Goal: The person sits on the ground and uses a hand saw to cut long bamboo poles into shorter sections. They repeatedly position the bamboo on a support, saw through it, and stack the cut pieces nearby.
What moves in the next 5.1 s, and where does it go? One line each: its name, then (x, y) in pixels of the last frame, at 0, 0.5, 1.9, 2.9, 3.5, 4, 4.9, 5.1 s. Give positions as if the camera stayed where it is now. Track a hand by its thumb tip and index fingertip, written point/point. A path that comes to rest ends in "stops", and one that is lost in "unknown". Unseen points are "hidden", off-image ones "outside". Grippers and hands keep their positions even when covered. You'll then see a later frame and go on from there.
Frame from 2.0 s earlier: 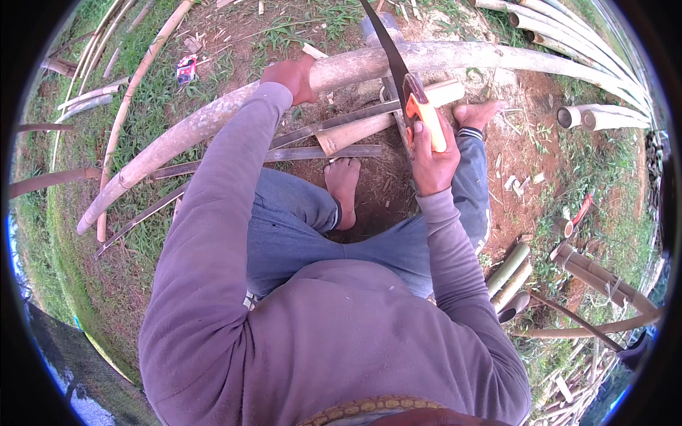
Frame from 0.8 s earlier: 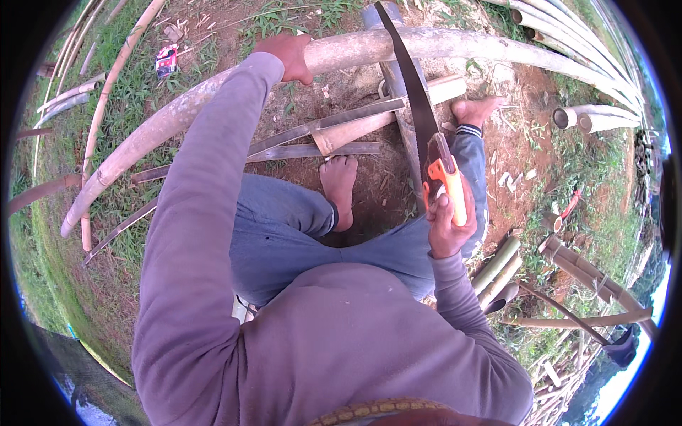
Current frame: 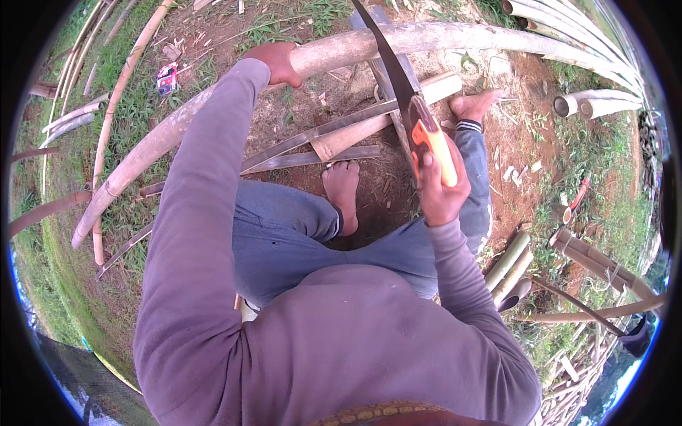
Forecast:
hand saw with orange handle: (411, 101) (403, 79) (410, 98) (403, 102) (403, 102) (403, 102) (451, 83) (443, 68)
long bamboo pole: (357, 46) (361, 48) (358, 57) (372, 45) (399, 35) (358, 57) (390, 52) (383, 44)
dark rubber shoe: hidden hidden hidden (499, 147) (510, 284) (526, 339) hidden hidden
left hand: (293, 84)/(293, 54) (298, 84)/(295, 55) (283, 101)/(285, 60) (262, 107)/(263, 69) (258, 102)/(263, 66) (271, 111)/(269, 76) (317, 92)/(319, 56) (311, 83)/(313, 42)
right hand: (426, 144)/(438, 124) (412, 111)/(423, 94) (426, 128)/(427, 115) (461, 129)/(460, 127) (503, 294)/(494, 298) (427, 197)/(451, 174) (455, 137)/(455, 123) (448, 109)/(450, 99)

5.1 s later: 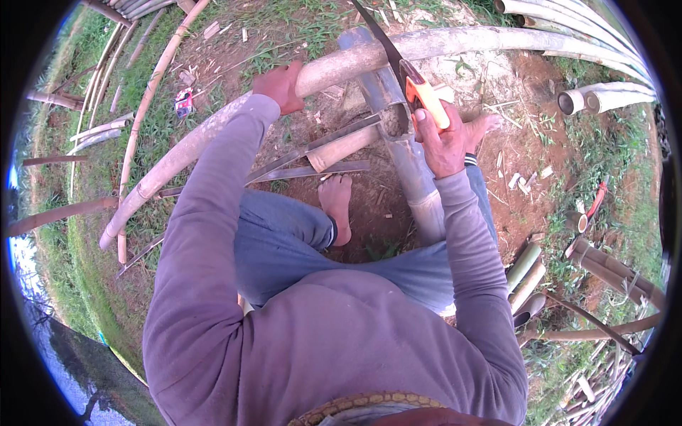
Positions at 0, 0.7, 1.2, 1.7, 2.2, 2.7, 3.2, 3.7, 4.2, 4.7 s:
hand saw with orange handle: (405, 75) (399, 86) (408, 118) (401, 93) (403, 103) (411, 120) (415, 138) (427, 155) (427, 160) (422, 146)
long bamboo pole: (362, 60) (359, 72) (365, 78) (365, 77) (364, 78) (361, 80) stops
left hand: (299, 104)/(299, 67) (304, 112)/(297, 77) (319, 115)/(308, 87) (323, 113)/(311, 86) stops
right hand: (417, 114)/(422, 105) (416, 118)/(427, 111) (426, 156)/(433, 137) (426, 137)/(431, 121) (420, 149)/(430, 130) (429, 162)/(438, 141) (434, 178)/(444, 155) (451, 194)/(456, 173) (446, 189)/(451, 168) (441, 173)/(448, 152)

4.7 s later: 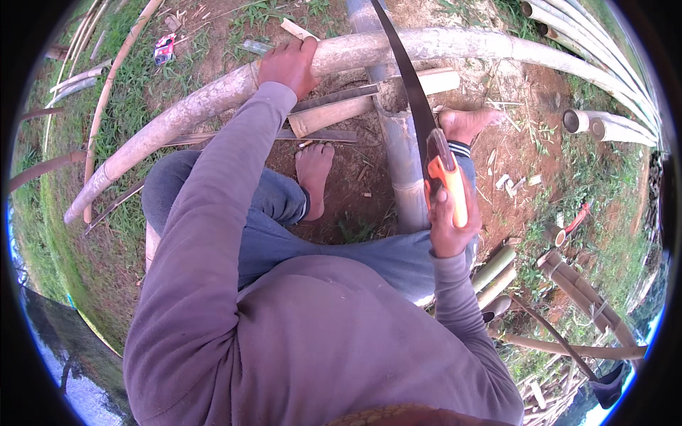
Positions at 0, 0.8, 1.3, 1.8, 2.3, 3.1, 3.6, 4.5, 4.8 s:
hand saw with orange handle: (429, 133) (426, 153) (426, 147) (410, 76) (418, 118) (402, 67) (404, 111) (401, 124) (394, 57)
left hand: (314, 74)/(311, 45) (309, 71)/(308, 41) (312, 72)/(313, 39) (312, 73)/(311, 38) (313, 68)/(307, 29) (312, 66)/(313, 31) (311, 68)/(313, 33) (308, 71)/(311, 38) (313, 69)/(316, 35)
right hand: (441, 166)/(452, 144) (435, 196)/(449, 172) (431, 186)/(446, 165) (421, 137)/(437, 118) (420, 176)/(433, 166) (409, 120)/(420, 118) (409, 167)/(416, 165) (403, 165)/(412, 153) (395, 106)/(402, 104)

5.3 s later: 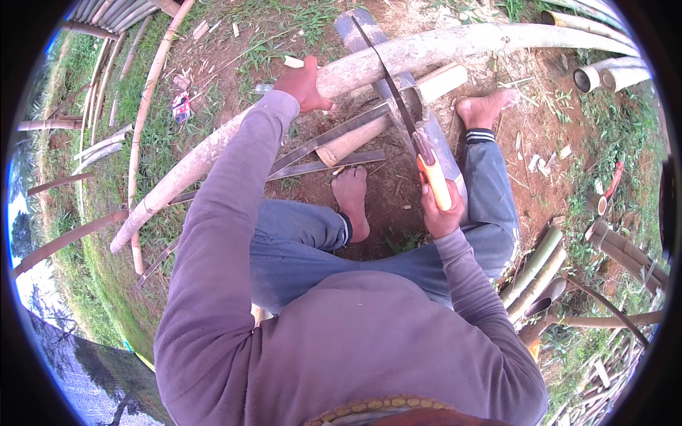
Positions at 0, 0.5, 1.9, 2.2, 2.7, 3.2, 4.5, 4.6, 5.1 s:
hand saw with orange handle: (413, 130) (382, 125) (381, 133) (383, 163) (379, 162) (373, 156) (397, 145) (383, 163) (383, 163)
long bamboo pole: (364, 66) (348, 66) (360, 73) (359, 75) (366, 77) (372, 79) (521, 119) stops
mottled bamboo section: hidden hidden hidden hidden hidden hidden (189, 200) (186, 219) (158, 292)
left hand: (326, 103)/(310, 70) (297, 105)/(288, 75) (307, 117)/(291, 90) (304, 120)/(286, 92) (300, 120)/(284, 93) (298, 116)/(283, 88) (283, 145)/(261, 96) (281, 166)/(259, 119) (142, 274)/(154, 266)
right hand: (422, 186)/(431, 180) (396, 179)/(404, 165) (389, 183)/(401, 178) (396, 225)/(408, 219) (393, 225)/(406, 216) (391, 219)/(403, 206) (443, 185)/(472, 175) (395, 173)/(424, 137) (326, 202)/(325, 118)

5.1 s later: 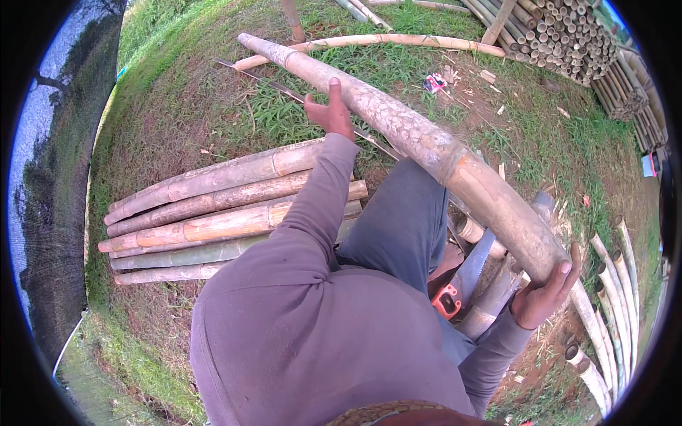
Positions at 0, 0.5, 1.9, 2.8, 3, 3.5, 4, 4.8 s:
hand saw with orange handle: (469, 272) (469, 272) (469, 272) (471, 270) (475, 262) (463, 260) (470, 258) (468, 270)
long bamboo pole: (584, 309) (584, 309) (584, 309) (584, 309) (584, 309) (603, 311) (591, 276) (472, 171)
mottled bamboo section: (400, 126) (388, 142) (228, 258) (249, 227) stops
left hand: (327, 79)/(314, 89) (318, 87)/(335, 86) (223, 247)/(198, 264) (324, 211)/(316, 186) (377, 144)/(376, 137) (536, 251)/(554, 235) (473, 145)/(506, 132) (391, 87)/(400, 95)
right hand: (573, 263)/(572, 244) (570, 272)/(559, 246) (366, 205)/(364, 188) (462, 306)/(462, 305) (470, 298)/(470, 297) (460, 293)/(459, 293) (473, 290)/(468, 289) (449, 163)/(447, 158)

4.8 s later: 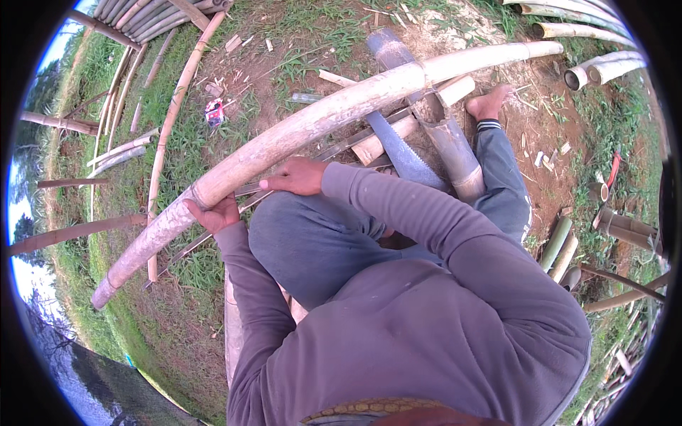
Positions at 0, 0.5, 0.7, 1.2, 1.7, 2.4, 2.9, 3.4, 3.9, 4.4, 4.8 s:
hand saw with orange handle: (410, 168) (410, 168) (410, 168) (396, 162) (406, 175) (421, 175) stops
long bamboo pole: (298, 130) (265, 149) (272, 132) (226, 183) (226, 183) (226, 183) (226, 183) (226, 183) (237, 174) (258, 149) (344, 91)
thin bamboo measuring strip: (254, 200) (254, 200) (262, 193) (273, 176) (264, 184) (235, 221) (234, 225) (219, 198) (223, 194) (236, 183) (292, 129)
left hand: (188, 199)/(203, 179) (191, 207)/(208, 205) (268, 200)/(253, 193) (248, 197)/(247, 190) (231, 207)/(230, 201) (246, 219)/(242, 209) (275, 202)/(273, 194) (267, 174)/(268, 166) (269, 173)/(272, 163) (279, 170)/(276, 153) (283, 150)/(279, 134)
right hand: (264, 182)/(268, 167) (394, 94)/(383, 67) (393, 90)/(383, 64) (397, 163)/(397, 137) (427, 185)/(433, 185) (370, 159)/(365, 138) (428, 127)/(428, 117) (426, 122)/(423, 105) (429, 123)/(426, 105) (428, 116)/(424, 93) (413, 89)/(415, 72)

